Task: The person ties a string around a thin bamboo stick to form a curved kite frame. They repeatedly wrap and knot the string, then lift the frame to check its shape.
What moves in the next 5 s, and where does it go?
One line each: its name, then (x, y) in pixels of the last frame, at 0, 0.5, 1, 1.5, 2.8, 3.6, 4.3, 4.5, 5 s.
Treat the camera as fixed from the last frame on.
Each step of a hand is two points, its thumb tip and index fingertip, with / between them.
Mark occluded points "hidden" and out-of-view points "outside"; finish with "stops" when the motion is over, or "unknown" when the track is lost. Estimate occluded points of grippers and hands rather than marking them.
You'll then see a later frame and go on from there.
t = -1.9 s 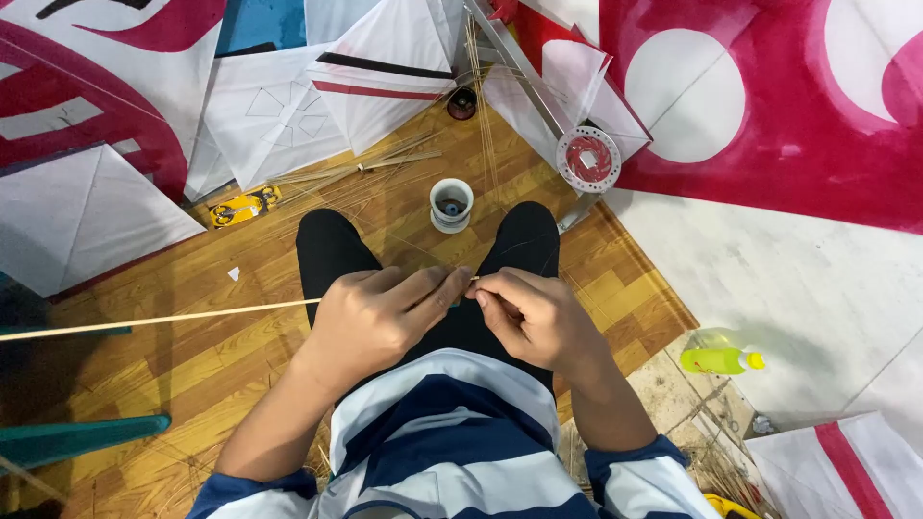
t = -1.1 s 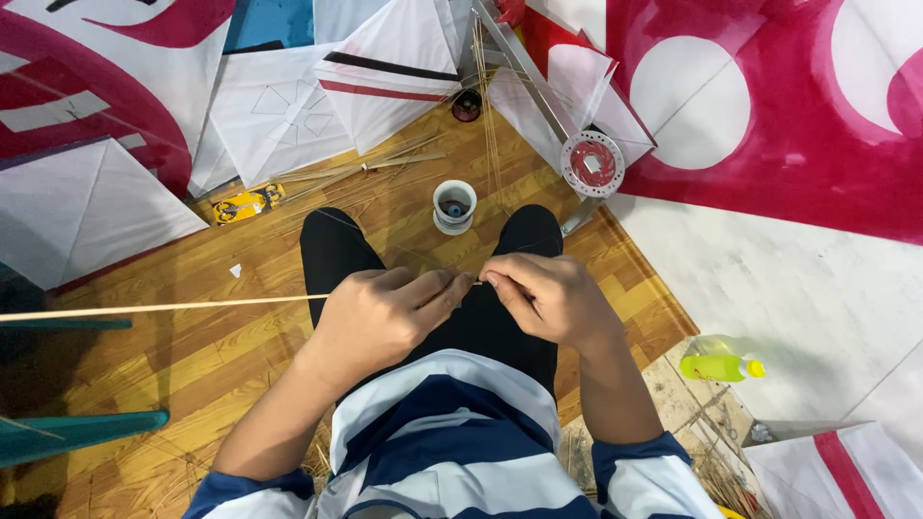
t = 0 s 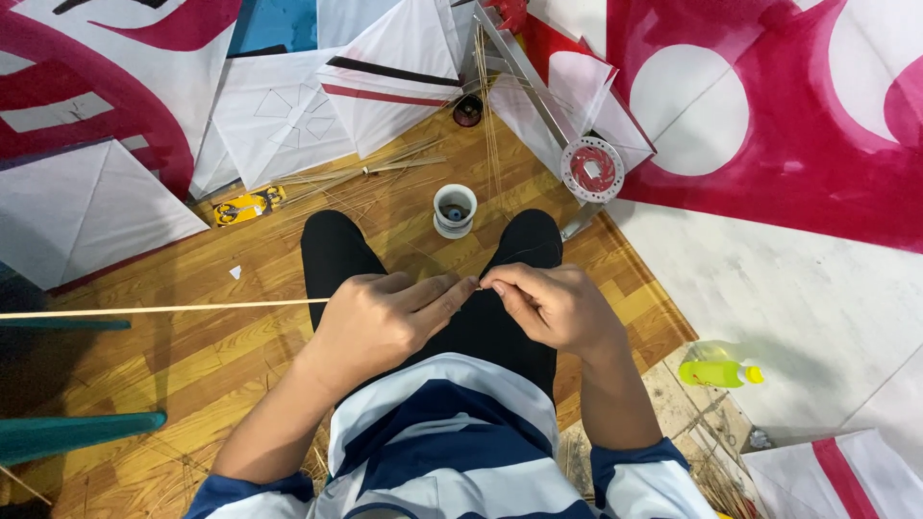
thin string: (485, 284) (478, 278) (476, 277) (474, 290) (481, 289) (471, 299) (473, 284) (466, 299) (478, 289)
left hand: (449, 296)/(472, 286) (454, 304)/(471, 295) (449, 288)/(459, 283) (443, 288)/(452, 285) (446, 296)/(449, 292) (442, 288)/(443, 285) (453, 300)/(458, 295) (447, 294)/(450, 289) (445, 296)/(449, 296)
right hand: (499, 281)/(483, 283) (481, 267)/(468, 276) (476, 275)/(458, 284) (481, 289)/(462, 287) (489, 288)/(468, 287) (473, 303)/(462, 316) (477, 276)/(459, 287) (470, 298)/(452, 305) (487, 283)/(468, 287)

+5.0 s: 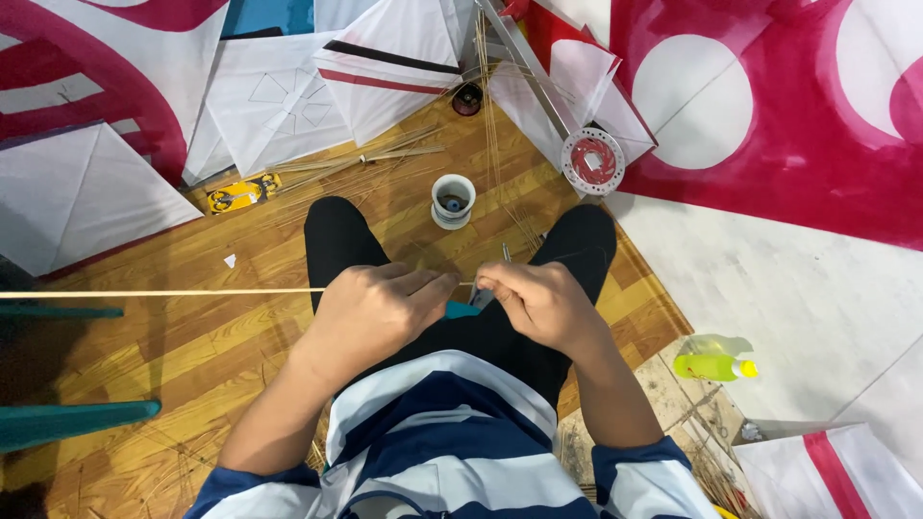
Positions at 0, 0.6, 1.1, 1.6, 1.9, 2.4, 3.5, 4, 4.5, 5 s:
bamboo kite frame: (162, 293) (155, 302) (159, 299) (161, 287) (158, 311) (153, 291) (112, 128) (263, 10) outside outside
thin string: (479, 280) (466, 288) (478, 280) (473, 273) (460, 282) (451, 286) (433, 296) (540, 261) stops
left hand: (446, 287)/(450, 287) (444, 281)/(449, 279) (447, 286)/(449, 284) (453, 291)/(447, 292) (444, 274)/(436, 283) (425, 278)/(404, 303) (419, 296)/(406, 294) (422, 189)/(425, 170) unknown
right hand: (488, 274)/(469, 278) (464, 285)/(459, 304) (484, 279)/(471, 290) (476, 263)/(460, 274) (456, 285)/(444, 294) (458, 289)/(460, 289) (432, 304)/(463, 315) (409, 247)/(412, 256) (385, 254)/(384, 244) (378, 260)/(375, 252)

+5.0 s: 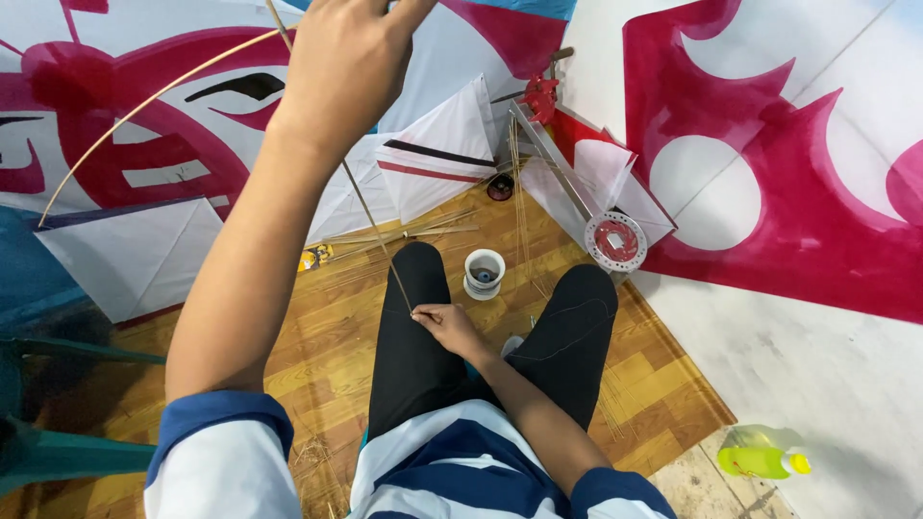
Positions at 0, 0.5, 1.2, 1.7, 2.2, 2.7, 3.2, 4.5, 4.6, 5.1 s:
bamboo kite frame: (286, 35) (259, 36) (243, 51) (177, 50) (183, 48) (177, 51) (147, 69) (226, 229) (220, 234) (213, 229)
thin string: (562, 323) (452, 289) (586, 120) (543, 130) (572, 145) (567, 147) (548, 146) (530, 271) (527, 280) (526, 293)
right hand: (415, 317)/(412, 311) (495, 262)/(488, 257) (587, 122)/(577, 107) (549, 139)/(541, 127) (578, 149)/(575, 138) (573, 155)/(572, 147) (556, 151)/(551, 149) (531, 260)/(525, 265) (526, 271)/(523, 275) (523, 277)/(522, 288)

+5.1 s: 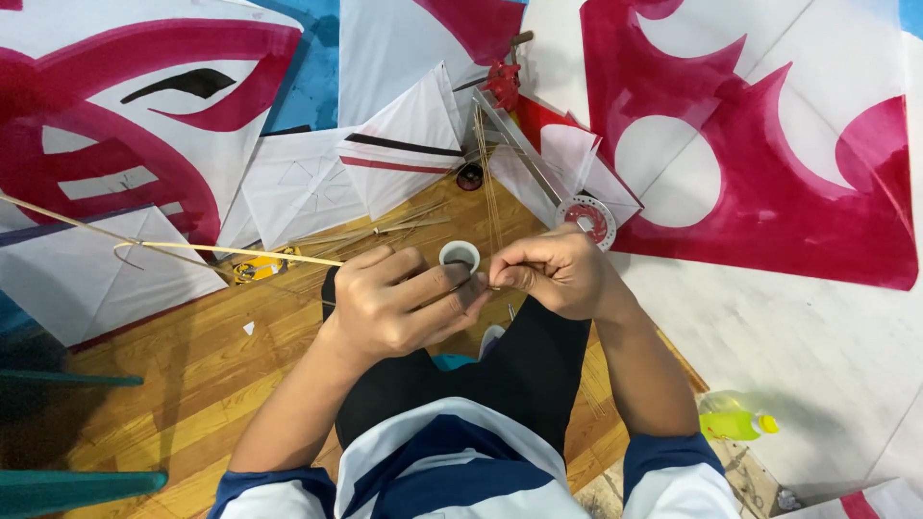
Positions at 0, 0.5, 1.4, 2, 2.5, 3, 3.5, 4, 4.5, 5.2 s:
bamboo kite frame: (137, 244) (134, 246) (127, 282) (98, 290) (98, 287) (107, 281) (111, 282) (116, 267) (116, 267) (103, 294)
thin string: (492, 285) (487, 284) (481, 286) (480, 304) (483, 296) (483, 314) (479, 314) (476, 318) (485, 291) (479, 303)
left hand: (481, 285)/(468, 290) (475, 284)/(459, 292) (456, 273)/(449, 282) (460, 281)/(452, 291) (453, 280)/(448, 297) (457, 284)/(448, 297) (461, 287)/(450, 295) (458, 297)/(447, 301) (466, 299)/(453, 305) (461, 281)/(455, 291)
right hand: (487, 269)/(487, 280) (483, 270)/(480, 279) (483, 285)/(479, 294) (483, 307)/(480, 306) (490, 294)/(482, 293) (491, 313)/(483, 309) (489, 313)/(478, 314) (485, 319)/(467, 318) (494, 282)/(481, 280) (487, 302)/(471, 302)

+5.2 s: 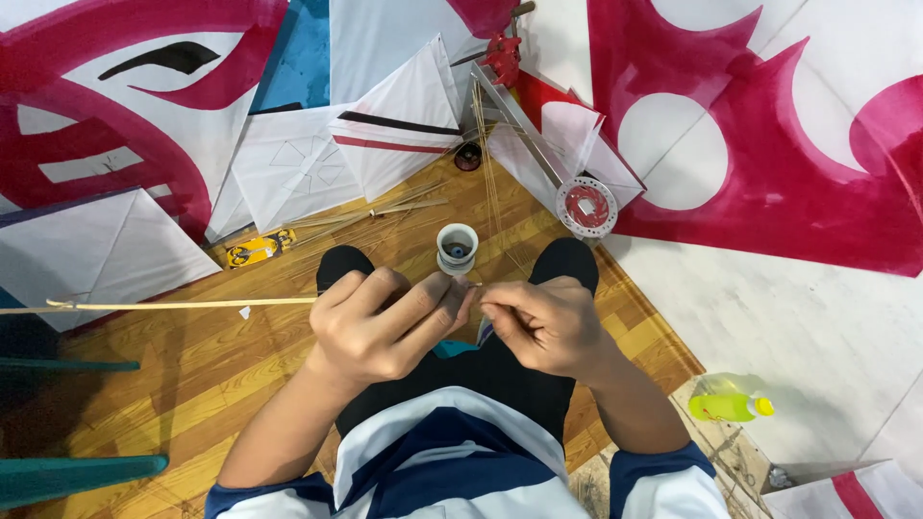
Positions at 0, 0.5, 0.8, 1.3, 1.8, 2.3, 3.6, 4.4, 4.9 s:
bamboo kite frame: (72, 306) (122, 310) (129, 328) (114, 303) (109, 330) (117, 310) (127, 328) (146, 175) (256, 108)
thin string: (482, 300) (486, 279) (483, 283) (489, 275) (490, 286) (490, 279) (484, 283) (499, 292) (481, 331)
left hand: (464, 282)/(457, 291) (472, 287)/(465, 295) (465, 279)/(465, 281) (467, 290)/(468, 295) (461, 282)/(468, 280) (465, 291)/(470, 293) (465, 282)/(464, 284) (464, 272)/(455, 301) (467, 313)/(459, 324)
right hand: (490, 299)/(474, 299) (494, 270)/(485, 273) (489, 283)/(478, 283) (496, 265)/(487, 269) (495, 286)/(486, 293) (498, 269)/(485, 272) (489, 278)/(482, 285) (495, 288)/(519, 305) (478, 334)/(517, 334)

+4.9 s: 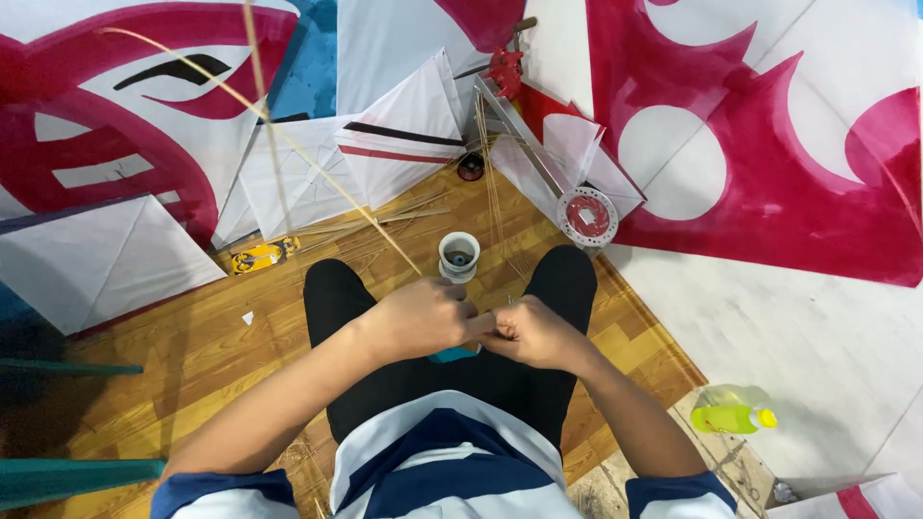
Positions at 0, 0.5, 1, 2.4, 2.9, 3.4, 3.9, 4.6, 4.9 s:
bamboo kite frame: (265, 115) (343, 164) (362, 166) (356, 250) (370, 259) (364, 260) (351, 256) (334, 307) (342, 311)
thin string: (480, 334) (402, 348) (398, 349) (477, 274) (456, 302) (443, 327) (454, 272) (441, 309) (448, 314)
left hand: (466, 316)/(458, 327) (368, 194)/(351, 189) (380, 168)/(380, 151) (362, 247)/(375, 248) (383, 262)/(385, 252) (385, 267)/(380, 243) (410, 270)/(411, 248) (436, 302)/(424, 322) (440, 305)/(429, 327)
right hand: (477, 338)/(516, 338) (479, 354)/(476, 355) (463, 354)/(459, 354) (491, 261)/(485, 224) (488, 253)/(478, 245) (482, 263)/(472, 254) (465, 273)/(456, 263) (459, 324)/(442, 305) (458, 320)/(446, 312)

